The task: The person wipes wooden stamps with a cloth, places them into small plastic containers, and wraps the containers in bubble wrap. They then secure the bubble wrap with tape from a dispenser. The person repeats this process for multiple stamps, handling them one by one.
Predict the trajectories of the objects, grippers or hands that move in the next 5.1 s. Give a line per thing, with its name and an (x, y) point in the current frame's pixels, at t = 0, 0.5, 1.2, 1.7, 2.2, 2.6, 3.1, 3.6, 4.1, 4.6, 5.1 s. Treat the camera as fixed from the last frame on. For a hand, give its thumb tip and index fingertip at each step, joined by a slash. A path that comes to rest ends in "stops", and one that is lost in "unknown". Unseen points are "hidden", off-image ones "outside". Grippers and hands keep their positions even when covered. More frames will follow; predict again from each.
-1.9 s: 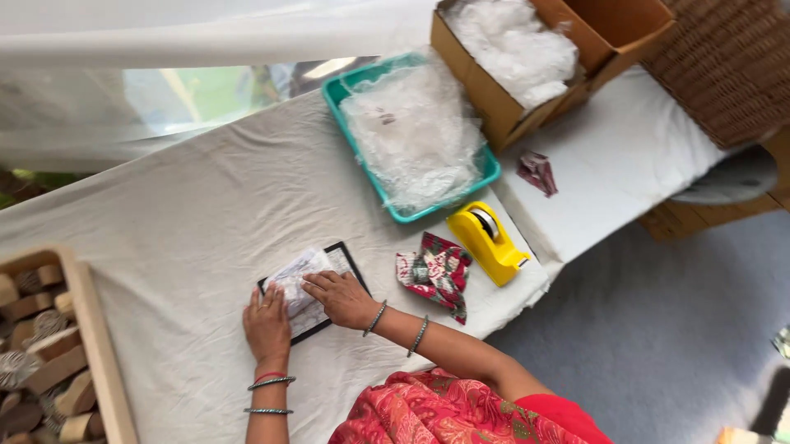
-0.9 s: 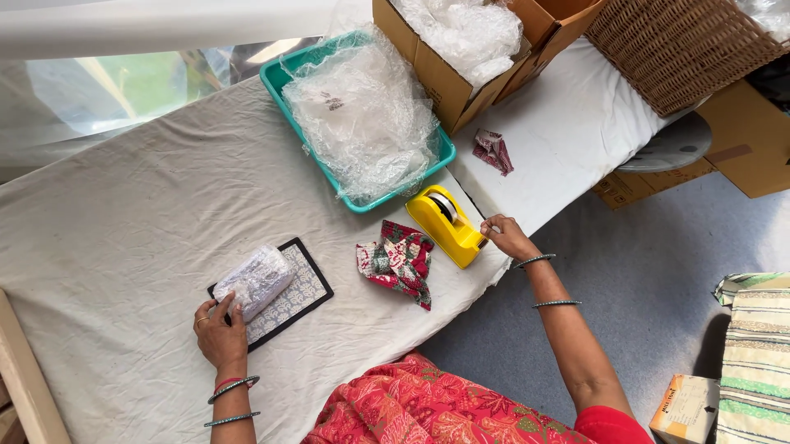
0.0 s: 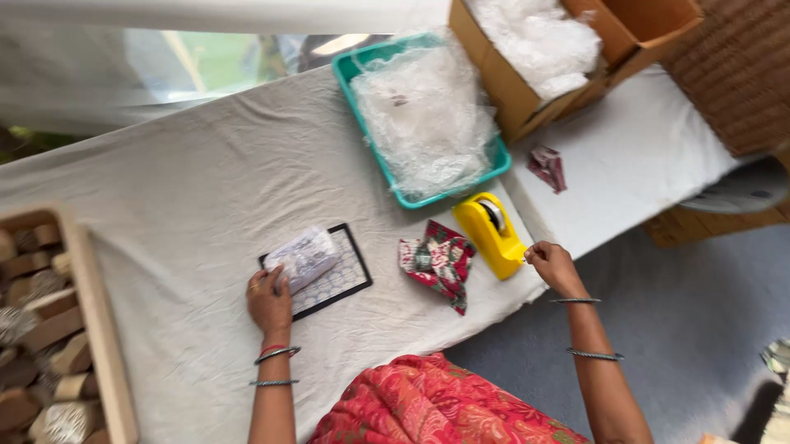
small clear plastic box packed with stamps: (302, 259) (271, 277) (263, 279) (268, 278) (267, 284) (282, 278) (286, 273) (286, 274) (291, 274) (304, 308) (294, 330)
left hand: (285, 279)/(280, 266) (293, 283)/(285, 271) (295, 284)/(286, 271) (293, 283)/(284, 271) (292, 285)/(277, 273) (290, 288)/(275, 271) (267, 275)/(272, 268) (285, 274)/(260, 261) (285, 272)/(260, 261) (281, 302)/(281, 293) (281, 315)/(278, 301)
right hand: (528, 252)/(529, 254) (297, 268)/(303, 264) (302, 270)/(307, 243) (307, 279)/(282, 273) (308, 263)/(286, 251) (323, 239)/(322, 227) (346, 261)/(331, 235) (324, 248)/(327, 222) (329, 247)/(333, 223) (336, 276)/(332, 259) (321, 290)/(316, 289)

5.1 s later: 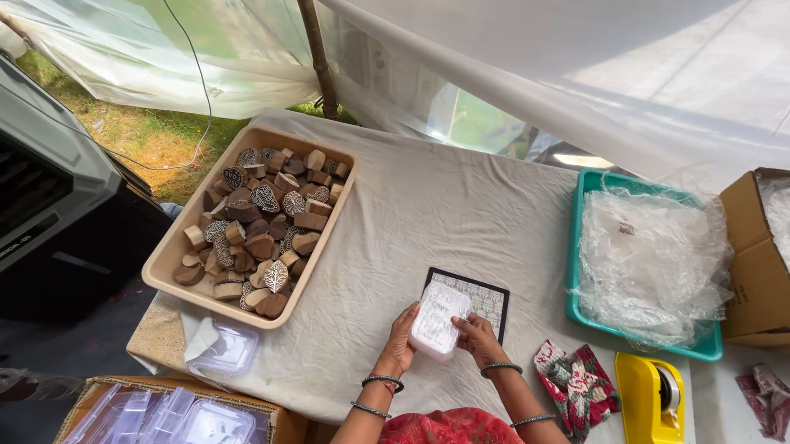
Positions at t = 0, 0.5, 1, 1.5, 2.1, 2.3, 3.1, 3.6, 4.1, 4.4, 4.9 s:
small clear plastic box packed with stamps: (439, 319) (410, 261) (409, 157) (393, 147) stops
red, green and white patterned cloth: (575, 385) (575, 385) (575, 385) (575, 385) (575, 385) (575, 385) (575, 385) (575, 385) (575, 385) (559, 352) (460, 278)
dark oval carved wooden stamp: hidden hidden hidden hidden hidden hidden hidden hidden (303, 211) (328, 250) (448, 311)
left hand: (419, 309)/(420, 299) (404, 269)/(397, 260) (397, 298)/(377, 280) (399, 307)/(391, 294) (397, 292)/(380, 275) (397, 293)/(387, 281) (391, 315)/(378, 299) (307, 250)/(285, 237) (319, 211)/(294, 208) (307, 246)/(325, 235) (450, 286)/(463, 289)
right hand: (458, 315)/(451, 312) (440, 292)/(439, 287) (434, 180)/(435, 181) (419, 165)/(424, 162) (434, 273)/(435, 263) (489, 330)/(489, 326) (502, 299)/(505, 286) (442, 297)/(446, 279) (494, 354)/(504, 338) (530, 370)/(557, 339) (457, 288)/(465, 280)

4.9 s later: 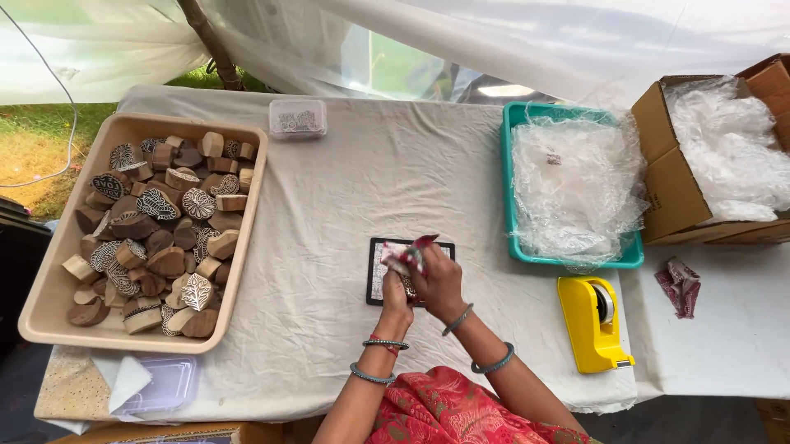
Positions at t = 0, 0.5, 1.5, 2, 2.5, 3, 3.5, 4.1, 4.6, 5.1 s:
red, green and white patterned cloth: (410, 255) (433, 238) (427, 259) (421, 299) (421, 268) (406, 266) (436, 255) (429, 258) (427, 292) (448, 271)
dark oval carved wooden stamp: (405, 284) (404, 277) (406, 260) (386, 257) (421, 282) (402, 275) (402, 258) (406, 250) (418, 249) (410, 258)
left hand: (402, 258)/(415, 257) (382, 255)/(407, 259) (386, 251)/(399, 256) (381, 260)/(383, 252) (419, 280)/(426, 279) (380, 262)/(400, 254) (395, 258)/(401, 257) (411, 256)/(414, 245) (416, 261)/(411, 247) (409, 261)/(402, 251)
right hand: (409, 263)/(416, 253) (434, 217)/(439, 222) (414, 281)/(416, 256) (417, 299)/(414, 288) (436, 247)/(420, 252) (402, 285)/(411, 260) (441, 233)/(441, 245) (431, 235)/(431, 243) (425, 261)/(428, 244) (471, 237)/(460, 247)

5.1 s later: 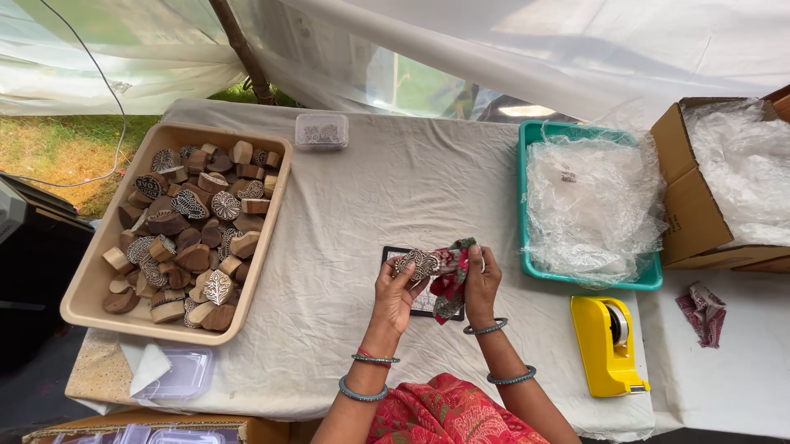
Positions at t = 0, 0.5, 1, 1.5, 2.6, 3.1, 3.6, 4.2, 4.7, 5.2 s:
red, green and white patterned cloth: (451, 276) (432, 278) (420, 306) (456, 305) (510, 286) (510, 286) (488, 294) (496, 291) (369, 280) (351, 309)
dark oval carved wooden stamp: (417, 264) (417, 256) (407, 263) (436, 286) (421, 243) (414, 229) stops
wooden stamp with white leaf pattern: (217, 287) (217, 287) (217, 287) (217, 287) (217, 287) (217, 287) (218, 288) (329, 281) (380, 282) (367, 282)
left hand: (415, 266)/(409, 257) (415, 259)/(411, 261) (408, 261)/(398, 239) (458, 310)/(421, 250) (405, 311)/(370, 269) (314, 319)/(297, 305) (240, 289)/(209, 288) (309, 278)/(334, 266) (366, 264)/(395, 267) (354, 260)/(381, 264)
right hand: (476, 245)/(465, 255) (438, 274)/(440, 257) (424, 262)/(414, 254) (456, 259)/(449, 269) (412, 251)/(428, 236) (416, 242)/(436, 213) (503, 297)/(519, 265) (518, 282)/(525, 272) (399, 294)/(394, 274) (388, 291)/(384, 277)

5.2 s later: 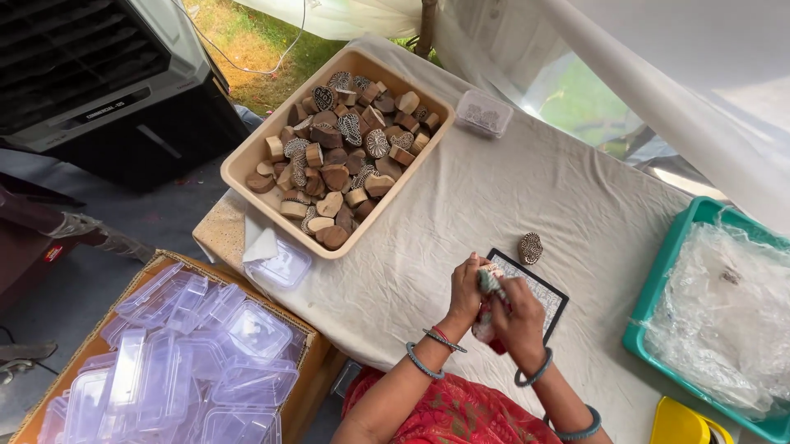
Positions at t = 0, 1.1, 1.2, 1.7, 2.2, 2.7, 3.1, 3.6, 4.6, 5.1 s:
red, green and white patterned cloth: (489, 300) (514, 305) (522, 307) (507, 308) (522, 304) (515, 300) (508, 321) (590, 347) stops
wooden stamp with white leaf pattern: (479, 279) (505, 291) (517, 294) (496, 276) (513, 281) (506, 270) (515, 276) (518, 294) (541, 258) (541, 242)
left hand: (471, 252)/(491, 269) (490, 264)/(505, 251) (506, 272)/(511, 265) (508, 279)/(497, 271) (500, 268)/(505, 272) (493, 271)/(500, 276) (499, 272)/(495, 270) (507, 293)/(505, 287) (574, 397)/(575, 388) unknown
right hand: (496, 298)/(500, 284) (522, 288)/(510, 277) (528, 292)/(516, 279) (512, 298)/(512, 288) (514, 288)/(517, 280) (520, 314)/(525, 276) (510, 329)/(522, 295) (517, 321)/(550, 289) (526, 273)/(556, 241) (535, 269)/(555, 227)

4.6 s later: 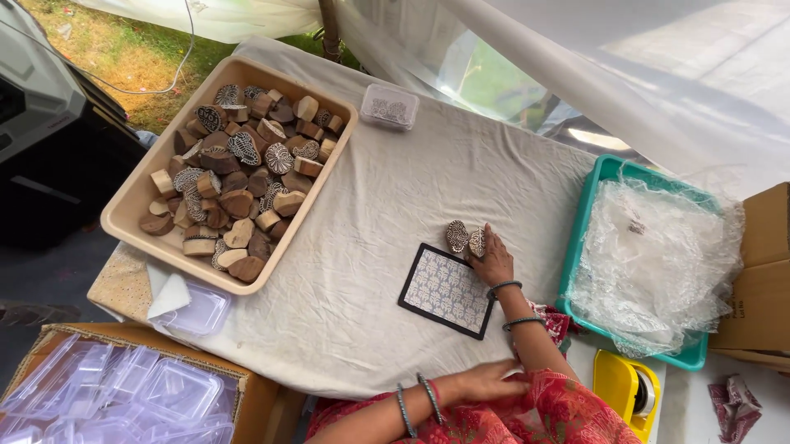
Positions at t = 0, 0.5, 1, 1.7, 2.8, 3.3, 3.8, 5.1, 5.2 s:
red, green and white patterned cloth: (552, 324) (552, 324) (552, 324) hidden (486, 295) (464, 269) (464, 286) (450, 265) (445, 268)
wooden stamp with white leaf pattern: (476, 243) (474, 227) (479, 229) (469, 250) stops
empty clear plastic hinged container: (195, 308) (195, 308) (195, 308) (196, 309) (430, 282) (437, 271) (444, 270) (444, 292) (441, 294)
right hand: (468, 258)/(490, 221) (476, 253)/(487, 207) (478, 239)/(494, 203) (221, 332)/(224, 279) (480, 318)/(487, 296) (438, 292)/(443, 281) (456, 298)/(461, 289) (432, 295)/(436, 270) (439, 288)/(444, 265)

